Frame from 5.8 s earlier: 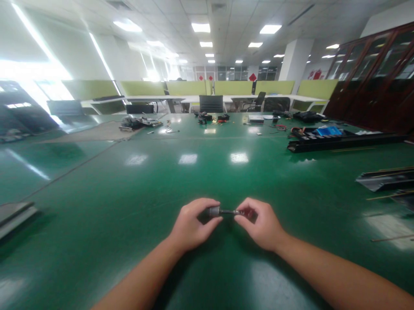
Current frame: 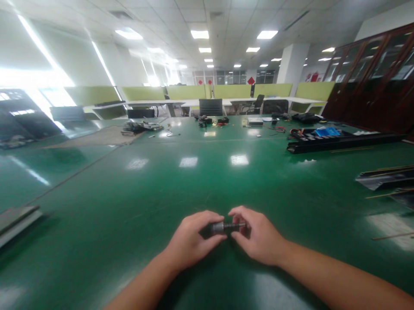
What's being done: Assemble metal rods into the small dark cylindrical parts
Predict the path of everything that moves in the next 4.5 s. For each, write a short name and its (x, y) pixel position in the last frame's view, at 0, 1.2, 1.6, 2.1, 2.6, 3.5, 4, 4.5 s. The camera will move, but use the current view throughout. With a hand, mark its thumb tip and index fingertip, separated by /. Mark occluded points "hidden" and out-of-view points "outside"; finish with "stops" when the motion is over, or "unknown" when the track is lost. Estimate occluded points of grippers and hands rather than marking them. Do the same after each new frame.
dark cylindrical part with metal rod: (221, 228) (209, 210) (207, 218) (209, 217) (210, 218) (211, 221) stops
left hand: (223, 236)/(224, 222) (211, 219)/(213, 207) (210, 228)/(213, 214) (213, 226)/(215, 214) (213, 227)/(215, 215) stops
right hand: (237, 235)/(229, 219) (232, 224)/(220, 191) (232, 220)/(221, 200) (223, 223)/(215, 208) (223, 221)/(217, 214) (219, 227)/(216, 224) stops

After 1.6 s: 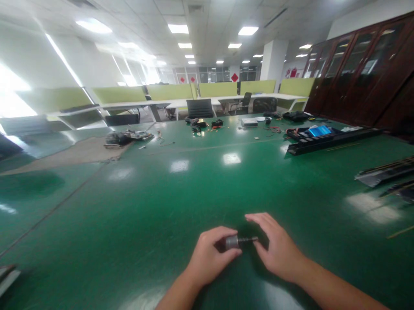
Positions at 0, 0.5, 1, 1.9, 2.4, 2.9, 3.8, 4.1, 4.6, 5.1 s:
dark cylindrical part with metal rod: (234, 242) (236, 241) (238, 242) (239, 245) (241, 247) (241, 245) (240, 245) (240, 245) (238, 244) (238, 243)
right hand: (260, 240)/(246, 220) (252, 245)/(242, 231) (252, 243)/(245, 237) (249, 250)/(245, 247) (250, 251)/(248, 250) (251, 251)/(248, 249) (250, 249)/(249, 248) (251, 248)/(249, 246) (253, 248)/(251, 246) (254, 245)/(252, 245)

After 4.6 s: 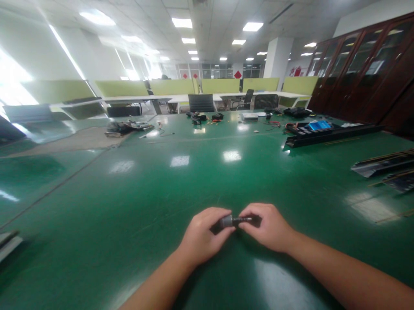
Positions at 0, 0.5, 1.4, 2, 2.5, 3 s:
right hand: (243, 225)/(241, 223) (244, 223)/(241, 222) (244, 221)/(243, 220) (247, 219)/(247, 219) stops

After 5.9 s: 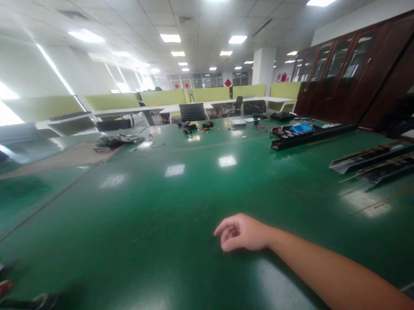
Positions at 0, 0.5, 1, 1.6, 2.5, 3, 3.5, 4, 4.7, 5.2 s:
dark cylindrical part with metal rod: hidden hidden (141, 235) (214, 232) (215, 238) stops
right hand: (223, 255)/(215, 238) (223, 256)/(215, 240) (224, 254)/(216, 239) (226, 240)/(221, 223) (226, 242)/(220, 235) (226, 241)/(220, 235) (225, 243)/(221, 239) stops

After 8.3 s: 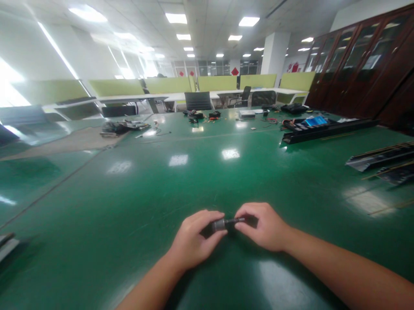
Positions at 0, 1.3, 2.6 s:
left hand: (223, 231)/(225, 218) (221, 230)/(223, 216) (218, 227)/(218, 213)

